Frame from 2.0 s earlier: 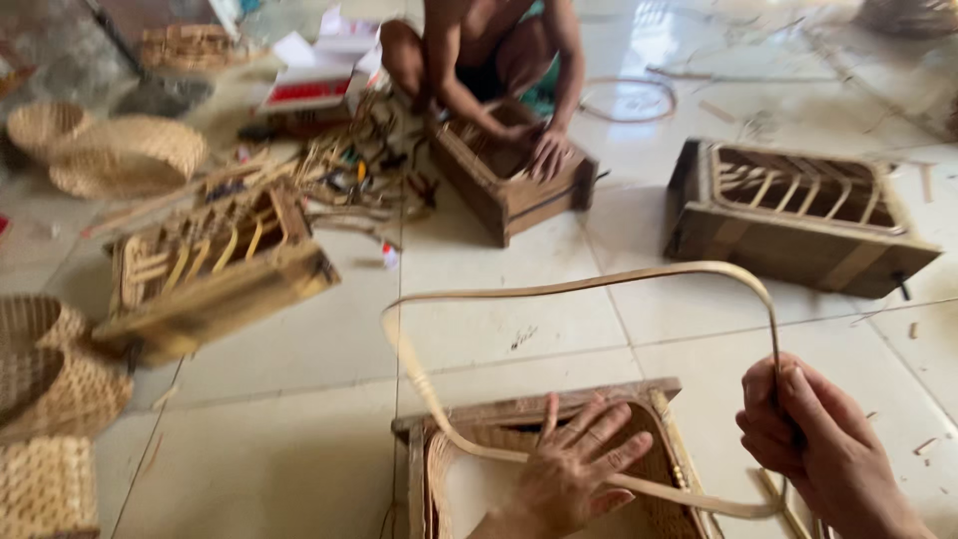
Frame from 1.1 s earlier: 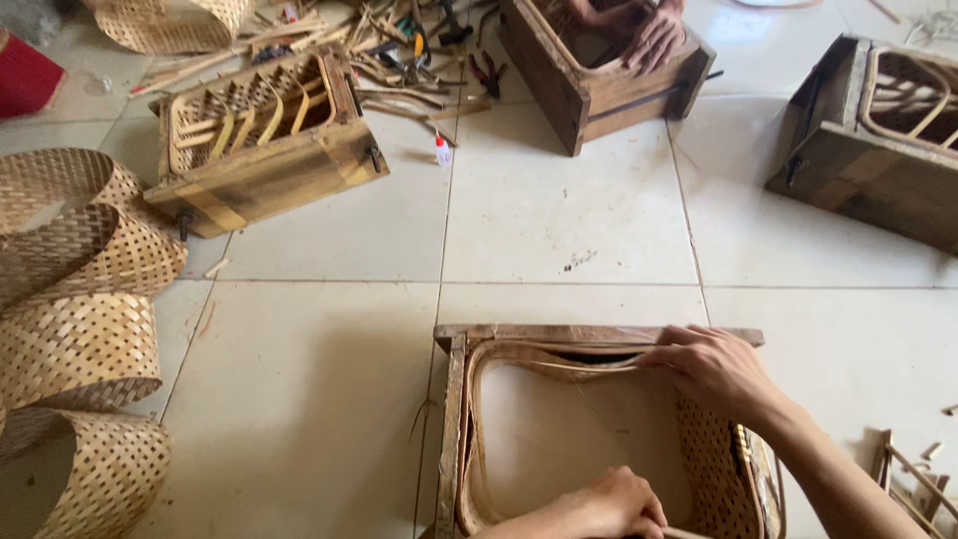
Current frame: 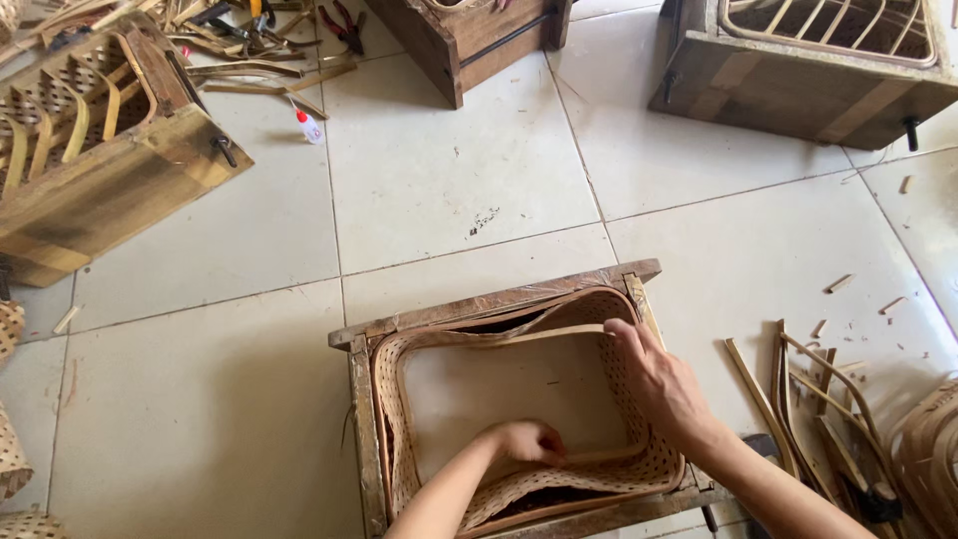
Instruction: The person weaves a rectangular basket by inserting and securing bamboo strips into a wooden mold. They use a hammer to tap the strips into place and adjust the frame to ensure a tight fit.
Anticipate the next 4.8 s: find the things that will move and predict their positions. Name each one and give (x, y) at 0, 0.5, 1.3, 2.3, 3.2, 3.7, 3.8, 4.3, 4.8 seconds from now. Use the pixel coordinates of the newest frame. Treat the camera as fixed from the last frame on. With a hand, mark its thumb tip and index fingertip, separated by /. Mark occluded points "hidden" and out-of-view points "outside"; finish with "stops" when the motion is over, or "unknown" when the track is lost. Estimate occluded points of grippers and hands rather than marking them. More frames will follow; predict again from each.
left hand: (564, 466)/(565, 458) (483, 372)/(485, 345) (483, 359)/(484, 348) (486, 368)/(490, 364) (440, 487)/(435, 465) (442, 486)/(443, 466) (443, 484)/(443, 465) (470, 482)/(466, 480) (491, 497)/(503, 487)
right hand: (644, 355)/(610, 318) (660, 367)/(616, 314) (630, 389)/(610, 340) (616, 410)/(588, 368) (533, 475)/(527, 478) (530, 458)/(507, 441) (527, 458)/(512, 436) (529, 468)/(513, 467) (543, 465)/(522, 470)

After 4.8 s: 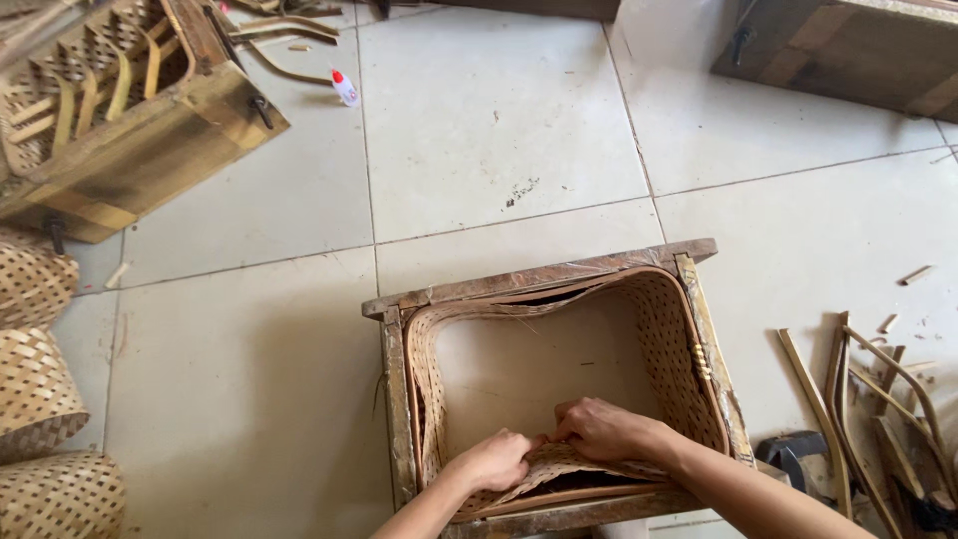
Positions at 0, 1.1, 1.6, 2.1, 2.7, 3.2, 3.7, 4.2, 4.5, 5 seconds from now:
bamboo strip hoop: (542, 382) (528, 397) (537, 401) (540, 384) hidden hidden hidden hidden hidden hidden
left hand: (513, 466)/(525, 458) (498, 482)/(533, 464) (505, 491)/(522, 487) (507, 486)/(541, 481) (552, 313)/(525, 281) (537, 326)/(521, 289) (538, 324)/(522, 289) (546, 331)/(523, 302) (551, 327)/(529, 304) (574, 459)/(565, 443)
right hand: (569, 442)/(547, 444) (563, 450)/(547, 464) (567, 463)/(553, 473) (576, 465)/(555, 477) (524, 340)/(525, 340) (554, 317)/(550, 296) (561, 330)/(552, 310) (544, 319)/(551, 310) (582, 338)/(570, 322) (585, 479)/(575, 461)

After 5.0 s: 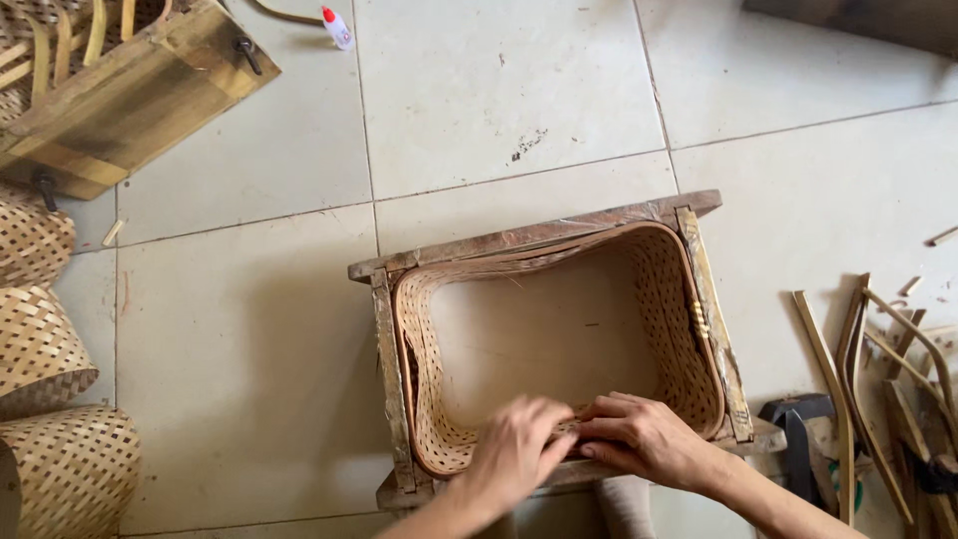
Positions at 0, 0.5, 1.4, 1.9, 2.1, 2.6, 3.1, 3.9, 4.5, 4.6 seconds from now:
knife with wooden handle: (799, 461) (799, 461) (824, 511) (849, 518) (853, 497) (854, 482) outside (593, 499) (572, 487) (575, 504)
left hand: (575, 433)/(566, 417) (549, 499)/(547, 451) (552, 465)/(559, 452) (559, 467)/(564, 453) (563, 469)/(564, 455) (563, 466)/(564, 455) (562, 462)/(560, 450) (447, 506)/(450, 465) stops
right hand: (586, 454)/(576, 436) (583, 480)/(577, 454) (814, 460)/(825, 436) (669, 478)/(643, 432) (667, 473)/(643, 443) (663, 469)/(644, 442) (667, 495)/(650, 430) (498, 493)/(480, 463) (478, 494)/(474, 465) (486, 500)/(473, 462)

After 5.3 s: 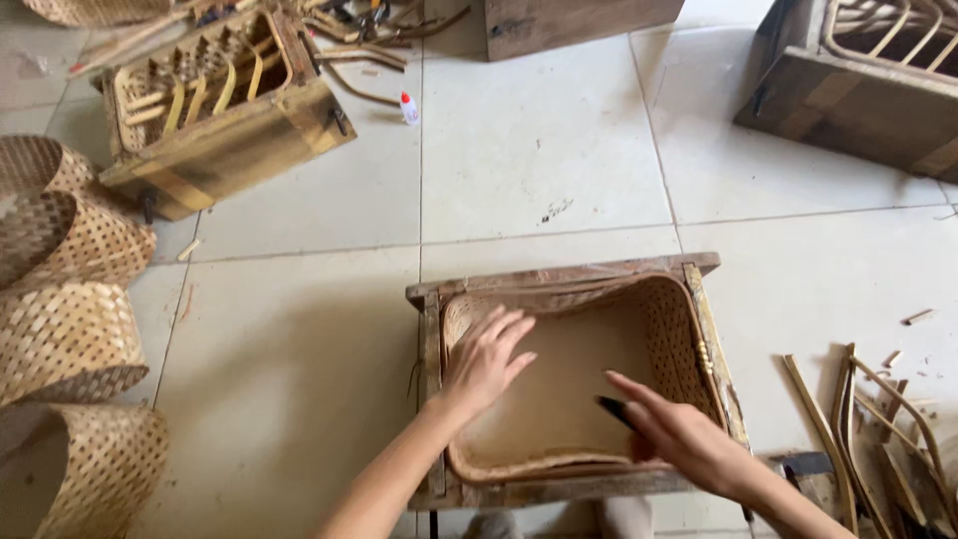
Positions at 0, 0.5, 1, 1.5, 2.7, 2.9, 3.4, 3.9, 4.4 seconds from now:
bamboo strip hoop: hidden hidden outside outside hidden hidden (662, 382) (625, 365) (592, 356)
knife with wooden handle: (666, 442) (774, 506) (742, 533) stops
left hand: (534, 358)/(530, 322) (571, 299)/(538, 273) (587, 360)/(588, 308) (640, 475)/(654, 458) (670, 448)/(682, 422) (661, 446)/(671, 421) (518, 493)/(518, 472) (509, 486)/(504, 474) (505, 475)/(506, 466)
right hand: (631, 421)/(612, 374) (753, 483)/(751, 477) outside outside outside/(957, 440) (911, 461)/(901, 418) (589, 493)/(550, 477) (550, 501)/(515, 480) (575, 491)/(542, 467)

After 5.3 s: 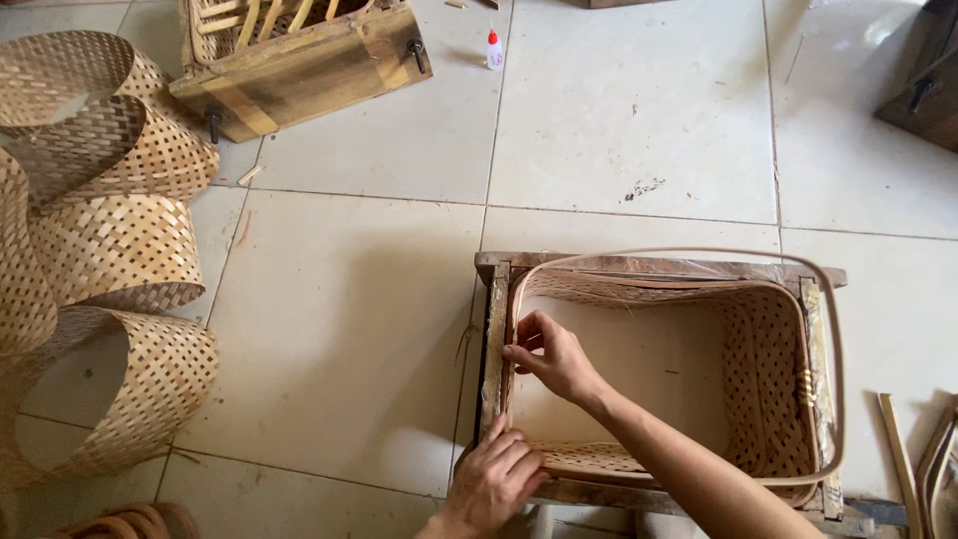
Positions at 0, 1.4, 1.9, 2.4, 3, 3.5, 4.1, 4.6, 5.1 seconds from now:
bamboo strip hoop: (674, 367) (666, 363) (658, 358) (627, 343) (634, 372) (638, 377) (665, 399) (667, 386) (661, 382)
left hand: (545, 477)/(540, 459) (565, 512)/(528, 466) (548, 512)/(525, 464) (537, 509)/(512, 464) (536, 509)/(510, 461) (548, 507)/(515, 460) (526, 475)/(518, 477) (538, 470)/(522, 450) (506, 355)/(477, 344)
right hand: (507, 349)/(520, 341) (608, 481)/(593, 472) (653, 434)/(634, 426) (782, 288)/(777, 301) (797, 364)/(808, 362) outside/(765, 480) (669, 307)/(667, 260) (629, 313)/(628, 305) (629, 326)/(630, 320)

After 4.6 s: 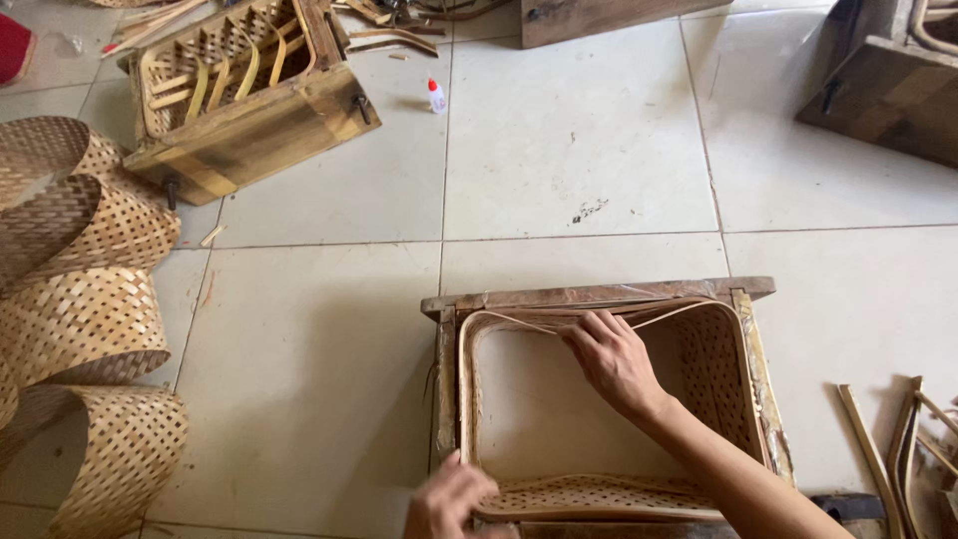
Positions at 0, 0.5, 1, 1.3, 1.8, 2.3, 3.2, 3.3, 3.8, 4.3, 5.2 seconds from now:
bamboo strip hoop: (611, 407) (604, 404) (609, 403) (610, 399) (604, 395) (608, 394) (581, 397) (578, 399) (570, 396) (568, 392) (582, 395)
left hand: (501, 504)/(485, 485) (459, 392)/(433, 382) (507, 366)/(494, 325) (568, 338)/(582, 303) (576, 343)/(579, 347) (574, 340)/(574, 351) (568, 334)/(560, 333) (568, 334)/(558, 336) (569, 346)/(556, 347) (569, 333)/(558, 330) (593, 330)/(565, 265)
right hand: (568, 338)/(567, 330) (569, 352)/(571, 344) (574, 353)/(574, 341) (593, 404)/(579, 383) (457, 388)/(465, 364) (462, 391)/(471, 367) (714, 390)/(733, 360) (710, 382)/(730, 363) (713, 381)/(713, 360) (705, 388)/(721, 343) (598, 453)/(579, 428)

